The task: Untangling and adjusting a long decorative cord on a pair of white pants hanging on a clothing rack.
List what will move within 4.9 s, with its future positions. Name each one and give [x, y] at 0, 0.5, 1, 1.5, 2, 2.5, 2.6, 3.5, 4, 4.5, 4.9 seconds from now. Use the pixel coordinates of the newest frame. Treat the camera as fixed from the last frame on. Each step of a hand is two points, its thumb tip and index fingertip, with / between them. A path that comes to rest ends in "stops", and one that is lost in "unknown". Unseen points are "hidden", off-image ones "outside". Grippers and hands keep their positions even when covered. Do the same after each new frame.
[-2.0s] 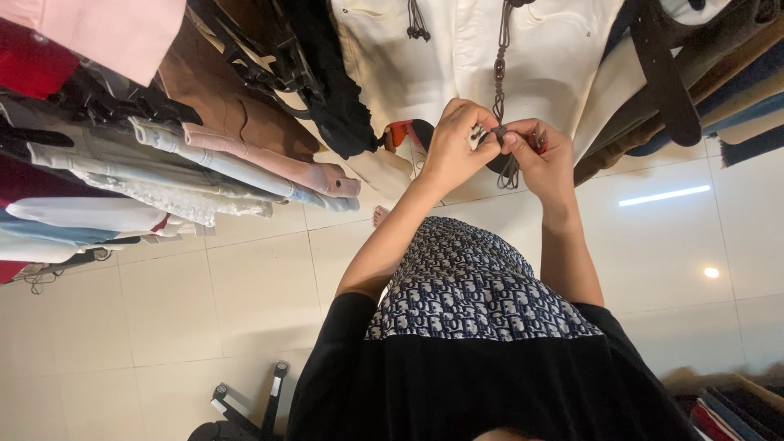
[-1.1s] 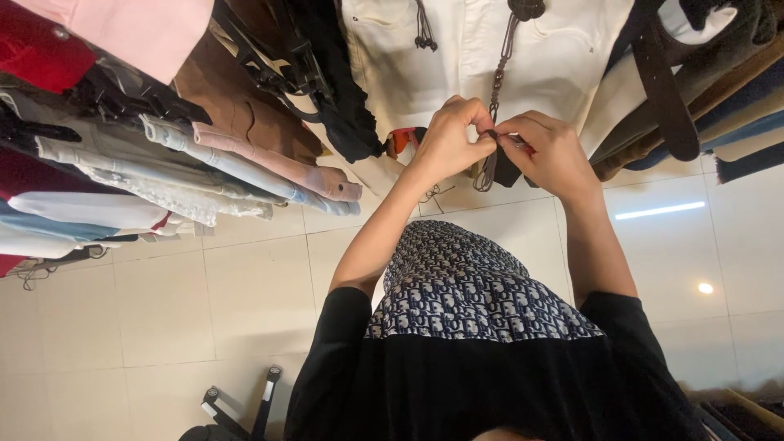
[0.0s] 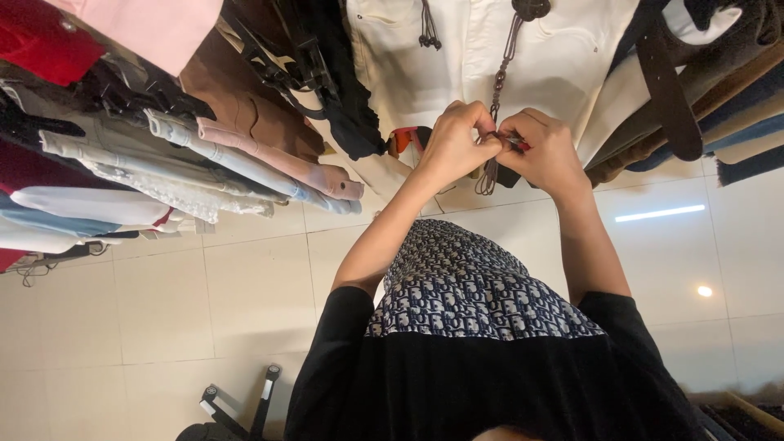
brown beaded cord belt: [496, 105] [500, 105] [505, 107] [504, 110] [507, 110] [505, 108] [511, 101] [500, 90] [497, 86] [509, 85] [499, 85]
small red-handled snips: [517, 142] [515, 144] [537, 143] [529, 147] [526, 150] [529, 153] [530, 159] [503, 144] [500, 134] [488, 140] [483, 139]
left hand: [493, 142]/[490, 133] [496, 140]/[495, 132] [495, 136]/[491, 131] [498, 140]/[495, 130] [495, 141]/[495, 135] [498, 145]/[498, 134] [499, 153]/[502, 138] [485, 138]/[480, 130] [482, 126]/[475, 124] [502, 139]/[489, 134] [488, 137]/[472, 131]
right hand: [502, 135]/[501, 136] [508, 134]/[506, 138] [520, 132]/[519, 132] [512, 136]/[513, 135] [507, 139]/[507, 140] [510, 146]/[512, 136] [516, 149]/[518, 141] [500, 145]/[513, 139] [496, 140]/[505, 125] [491, 143]/[499, 129] [491, 142]/[495, 129]

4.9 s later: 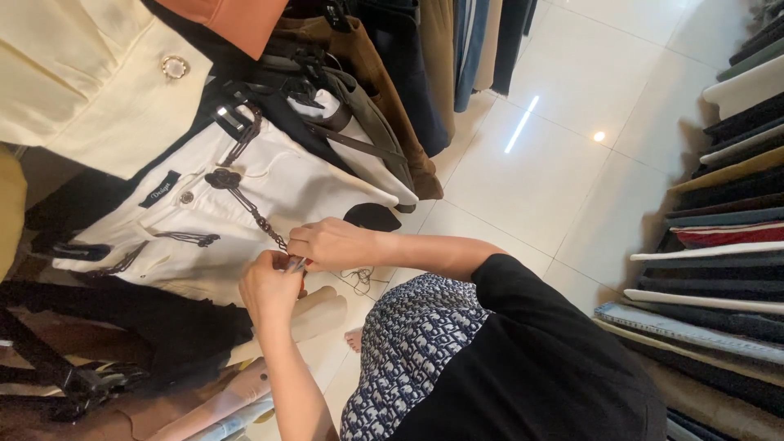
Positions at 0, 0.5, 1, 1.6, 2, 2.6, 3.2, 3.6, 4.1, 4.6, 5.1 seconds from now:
small red-handled snips: [295, 263] [295, 259] [300, 252] [314, 239] [309, 249] [312, 246] [306, 250] [310, 249] [316, 248] [315, 258] [322, 251]
left hand: [298, 258]/[287, 263] [300, 258]/[283, 256] [290, 250]/[293, 252] [296, 246]/[289, 246] [293, 252]/[289, 254] [299, 256]/[289, 255] [301, 253]/[289, 253] [298, 252]/[295, 246] [294, 255]/[287, 257] [300, 252]/[294, 247] [296, 258]/[294, 257]
right hand: [302, 259]/[295, 250] [305, 257]/[290, 246] [302, 252]/[295, 241] [305, 242]/[303, 238] [299, 252]/[299, 246] [305, 254]/[299, 246] [302, 259]/[298, 248] [308, 261]/[305, 252] [295, 250]/[289, 251] [296, 258]/[301, 250] [304, 251]/[299, 246]

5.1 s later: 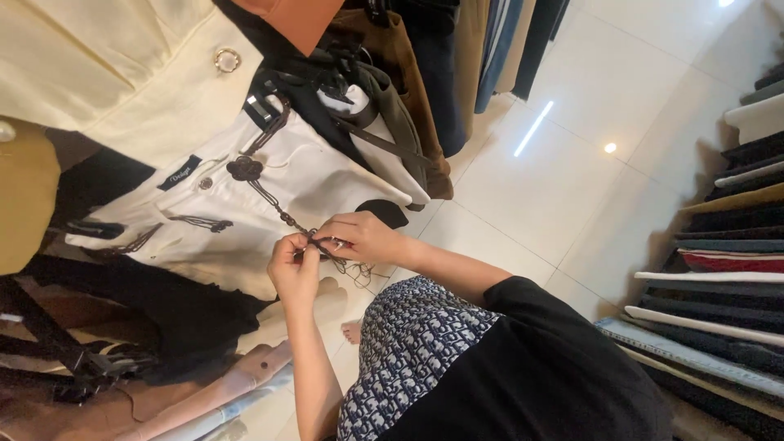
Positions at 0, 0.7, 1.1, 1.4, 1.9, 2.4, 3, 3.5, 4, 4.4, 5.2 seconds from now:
brown beaded cord belt: [292, 223] [295, 222] [300, 222] [299, 225] [303, 228] [301, 231] [305, 235] [307, 238] [311, 236] [316, 236] [319, 204]
small red-handled snips: [339, 244] [332, 244] [341, 239] [343, 242] [348, 244] [352, 249] [356, 254] [358, 257] [361, 254] [351, 257] [367, 243]
left hand: [310, 248]/[308, 246] [319, 244]/[310, 242] [317, 243]/[317, 237] [319, 244]/[315, 240] [322, 246]/[320, 242] [326, 251]/[320, 251] [328, 256]/[328, 256] [305, 258]/[305, 250] [279, 288]/[296, 290] [356, 281]/[373, 283] [226, 241]/[201, 236]
right hand: [321, 242]/[317, 237] [320, 252]/[318, 236] [328, 235]/[325, 239] [319, 244]/[320, 238] [320, 245]/[320, 244] [325, 248]/[324, 247] [332, 244]/[336, 246] [333, 257]/[337, 256] [337, 252]/[340, 252] [330, 240]/[313, 230] [336, 227]/[336, 234]

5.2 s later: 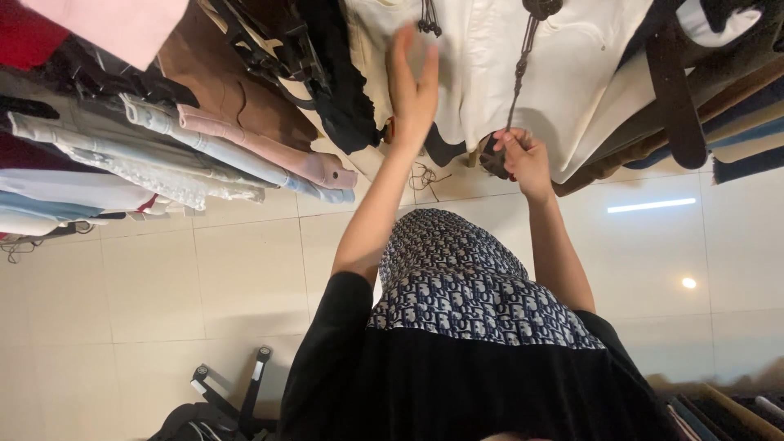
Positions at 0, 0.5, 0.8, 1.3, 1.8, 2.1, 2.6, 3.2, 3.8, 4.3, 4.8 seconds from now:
brown beaded cord belt: [514, 98] [517, 89] [511, 99] [518, 105] [551, 121] [536, 114] [497, 142] [453, 199] [373, 242] [365, 292] [312, 329]
small red-handled snips: [512, 172] [510, 165] [505, 168] [526, 155] [565, 140] [534, 162] [498, 194] [446, 257] [382, 352] [351, 365] [316, 380]
left hand: [429, 50]/[411, 23] [519, 109]/[508, 90] [523, 81]/[531, 87] [507, 169]/[512, 168] [429, 188]/[430, 200] [391, 213]/[388, 217] [384, 253]/[384, 257] [359, 310]/[364, 313] [310, 368]/[319, 364] [309, 389]/[319, 388] [265, 393]/[260, 375]
right hand: [506, 132]/[496, 137] [511, 125]/[500, 132] [505, 134]/[496, 137] [522, 119]/[512, 123] [576, 93]/[563, 99] [542, 122]/[532, 127] [486, 174]/[479, 177] [435, 232]/[430, 233] [337, 365]/[336, 366] [311, 406]/[297, 402] [277, 385]/[257, 388]

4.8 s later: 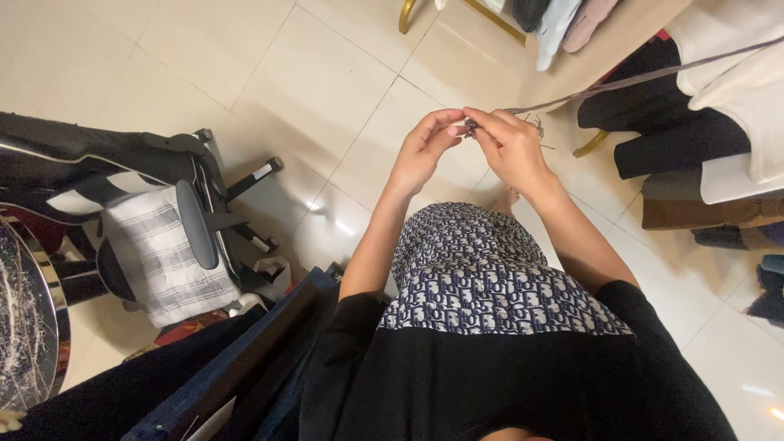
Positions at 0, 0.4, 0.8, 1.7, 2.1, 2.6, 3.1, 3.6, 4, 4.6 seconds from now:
brown beaded cord belt: [600, 88] [620, 96] [634, 99] [628, 95] [624, 94] [625, 91] [623, 89] [623, 85] stops
small red-handled snips: [519, 151] [498, 133] [504, 138] [515, 120] [511, 122] [510, 125] [506, 133] stops
left hand: [453, 128]/[458, 110] [466, 127]/[472, 114] [483, 141]/[479, 120] [474, 135]/[474, 126] [470, 133]/[472, 126] [475, 133]/[473, 128] [471, 134]/[467, 129] [467, 132]/[467, 131] [476, 130]/[473, 131] [471, 130]/[468, 125]
right hand: [476, 128]/[465, 112] [487, 138]/[474, 113] [493, 145]/[494, 126] [488, 127]/[486, 125] [488, 125]/[483, 121] [488, 126]/[481, 121] [477, 130]/[470, 118] [476, 132]/[472, 121] [481, 130]/[475, 119] [481, 129]/[472, 114]

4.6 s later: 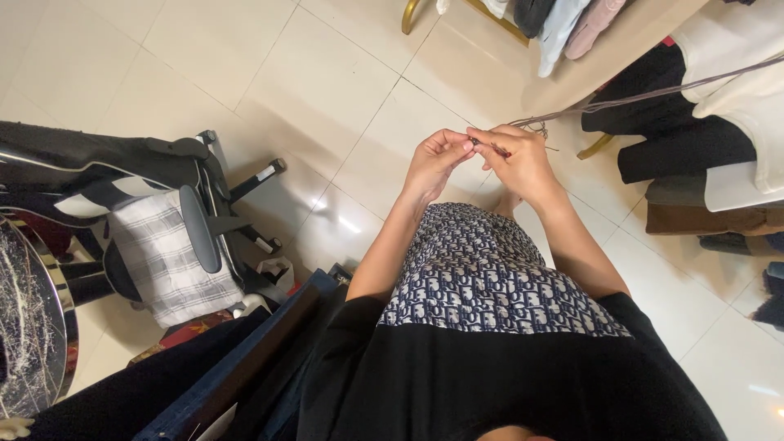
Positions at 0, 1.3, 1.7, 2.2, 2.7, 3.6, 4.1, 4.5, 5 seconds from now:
brown beaded cord belt: [619, 102] [621, 108] [616, 113] [614, 118] [610, 118] [613, 103] [621, 122] [643, 138] [622, 131]
small red-handled snips: [501, 151] [501, 148] [511, 142] [522, 142] [512, 143] [540, 127] hidden hidden hidden
left hand: [470, 145]/[467, 139] [461, 154]/[458, 147] [456, 155]/[452, 149] [443, 159]/[439, 154] [446, 161]/[444, 155] [421, 154]/[412, 148] [399, 173]/[390, 168] [405, 185]/[395, 181] [400, 201]/[393, 196]
right hand: [479, 146]/[470, 131] [474, 149]/[470, 141] [455, 164]/[450, 138] [469, 156]/[461, 155] [459, 161]/[456, 165] [493, 143]/[487, 140] [682, 109]/[666, 103] outside [686, 144]/[673, 134]

